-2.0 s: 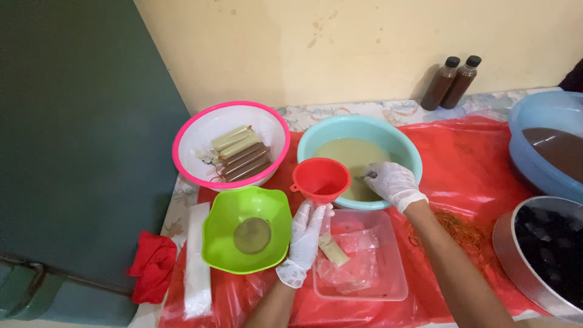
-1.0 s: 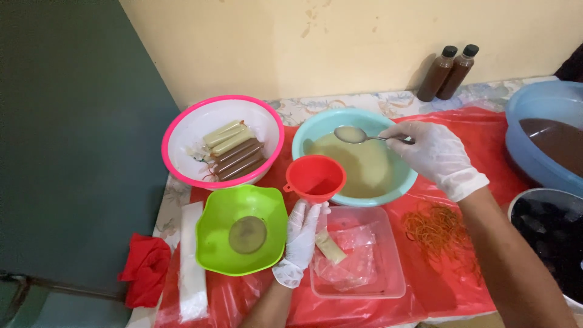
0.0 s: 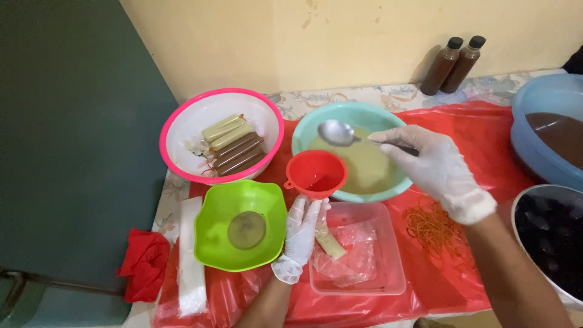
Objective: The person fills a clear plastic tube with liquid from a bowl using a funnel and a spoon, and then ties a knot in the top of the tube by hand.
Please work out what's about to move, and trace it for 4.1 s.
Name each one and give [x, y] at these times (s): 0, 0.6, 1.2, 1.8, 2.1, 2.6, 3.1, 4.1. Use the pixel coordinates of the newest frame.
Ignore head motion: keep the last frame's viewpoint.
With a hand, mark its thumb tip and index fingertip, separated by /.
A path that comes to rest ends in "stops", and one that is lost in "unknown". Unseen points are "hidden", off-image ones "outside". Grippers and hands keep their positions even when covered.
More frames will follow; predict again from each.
metal spoon: [369, 140] [361, 161] [373, 140] [370, 151] [363, 155] [359, 162] [366, 153] [363, 149]
right hand: [380, 149]/[371, 136] [366, 163]/[362, 163] [389, 146]/[381, 138] [389, 158]/[374, 147] [379, 163]/[368, 152] [370, 164]/[364, 163] [377, 156]/[371, 151] [380, 157]/[370, 146]

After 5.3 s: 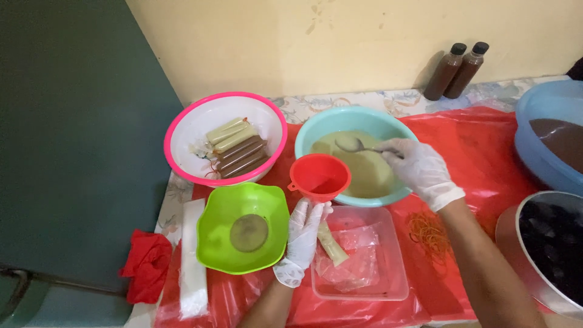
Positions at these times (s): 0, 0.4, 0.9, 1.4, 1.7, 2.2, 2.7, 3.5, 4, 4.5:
metal spoon: [371, 149] [375, 142] [366, 159] [365, 151] [362, 170] [366, 157] [373, 142] [370, 147] [362, 169] [364, 167]
right hand: [383, 155]/[377, 149] [391, 147]/[381, 140] [385, 166]/[372, 155] [378, 157]/[373, 149] [364, 172]/[361, 169] [373, 161]/[370, 159] [390, 149]/[381, 142] [386, 155]/[376, 145] [369, 171]/[366, 168] [372, 169]/[367, 167]

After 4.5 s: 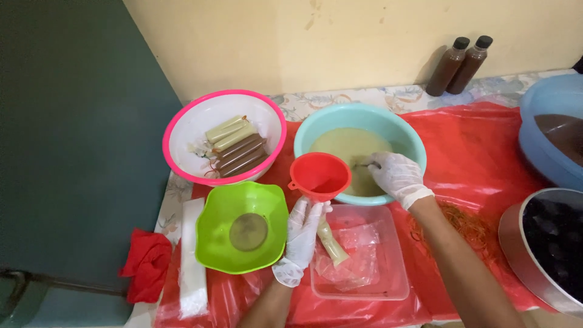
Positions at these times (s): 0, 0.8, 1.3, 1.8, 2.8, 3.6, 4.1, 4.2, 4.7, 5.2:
metal spoon: [363, 165] [381, 139] [371, 143] [363, 166] [378, 139] [373, 142] [360, 162] [362, 164] [378, 169] [368, 173]
red plastic funnel: [320, 176] [320, 175] [321, 176] [321, 173] [321, 175] [322, 175] [318, 173] [323, 175] [340, 162] [320, 159]
clear plastic tube: [329, 241] [329, 239] [329, 240] [330, 239] [330, 239] [329, 239] [328, 237] [330, 239] [340, 224] [326, 213]
left hand: [320, 204]/[318, 190] [319, 204]/[325, 200] [319, 204]/[324, 203] [319, 203]/[318, 190] [319, 203]/[318, 191] [319, 204]/[318, 191] [318, 201]/[317, 189] [320, 202]/[320, 189] [336, 197]/[334, 172] [321, 193]/[318, 175]
right hand: [372, 167]/[366, 164] [402, 143]/[388, 140] [385, 149]/[377, 142] [367, 168]/[361, 166] [396, 145]/[385, 140] [385, 149]/[378, 140] [367, 165]/[366, 163] [368, 167]/[366, 164] [372, 170]/[373, 169] [370, 171]/[366, 172]

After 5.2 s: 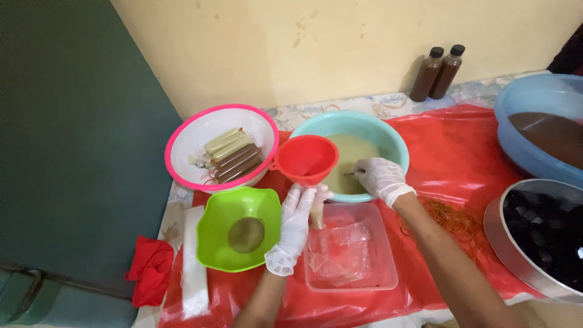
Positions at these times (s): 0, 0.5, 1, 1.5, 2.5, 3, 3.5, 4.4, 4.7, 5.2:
metal spoon: [353, 173] [357, 153] [282, 186] [272, 211] [257, 217] stops
red plastic funnel: [306, 160] [283, 168] [316, 201] [297, 188] [269, 152] [221, 234] [234, 225] stops
clear plastic tube: [317, 212] [310, 215] hidden hidden [314, 217] [312, 215] [309, 214] [328, 237] [335, 227] [331, 225]
left hand: [311, 194]/[308, 178] [300, 195]/[308, 187] [313, 209]/[312, 197] [308, 207]/[318, 212] [310, 206]/[314, 198] [305, 207]/[316, 204] [307, 203]/[313, 202] [336, 199]/[337, 192] [325, 196]/[331, 185] [335, 205]/[347, 190]
right hand: [357, 173]/[354, 174] [365, 154]/[359, 152] [311, 186]/[309, 184] [320, 170]/[309, 168] [306, 170]/[285, 167] [245, 240]/[245, 248] [333, 186]/[319, 172] [329, 220]/[333, 214] [333, 208]/[332, 206] [328, 202]/[328, 200]

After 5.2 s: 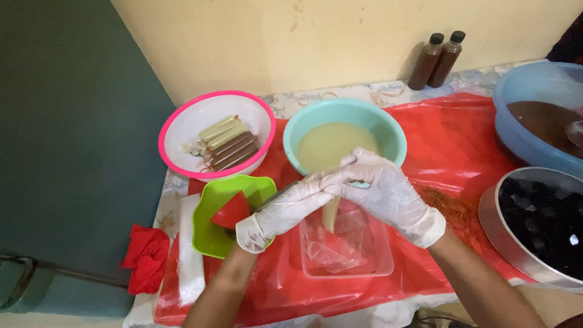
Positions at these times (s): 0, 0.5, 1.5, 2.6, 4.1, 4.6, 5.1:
clear plastic tube: [331, 211] [320, 218] [334, 177] [332, 186] [343, 190] [345, 215] [347, 233]
left hand: [335, 191]/[347, 176] [336, 194]/[344, 184] [323, 142]/[338, 154] [330, 145]/[350, 153] [329, 154]/[348, 159] [352, 190]/[361, 200] [357, 212]/[362, 211]
right hand: [328, 189]/[327, 186] [321, 193]/[321, 193] [350, 201]/[342, 177] [349, 199]/[323, 193] [360, 211]/[334, 209] [363, 200]/[361, 170] [357, 198]/[354, 203]

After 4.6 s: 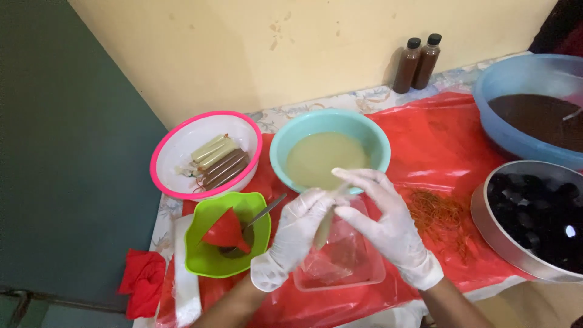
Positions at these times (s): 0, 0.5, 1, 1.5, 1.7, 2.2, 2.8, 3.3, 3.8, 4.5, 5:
clear plastic tube: [324, 223] [331, 241] [325, 236] [323, 237] [323, 237] [324, 238] [326, 240] [335, 243] [335, 237] [334, 242] [333, 225]
orange rubber band: hidden hidden hidden [425, 197] [434, 183] [450, 179] [392, 182] [331, 210] [335, 222] [344, 230] [349, 223]
left hand: [330, 198]/[340, 207] [341, 218]/[345, 218] [331, 223]/[339, 226] [330, 224]/[338, 227] [329, 224]/[338, 227] [329, 224]/[338, 228] [334, 227]/[343, 231] [337, 230]/[345, 233] [334, 230]/[343, 226] [335, 227]/[347, 224] [335, 220]/[344, 217]
right hand: [341, 207]/[337, 177] [337, 205]/[335, 211] [421, 193]/[414, 185] [430, 198]/[431, 197] [435, 183]/[436, 188] [441, 177]/[435, 172] [404, 188]/[401, 182] [340, 210]/[336, 208] [348, 228]/[344, 226] [359, 233]/[355, 243] [374, 232]/[370, 234]

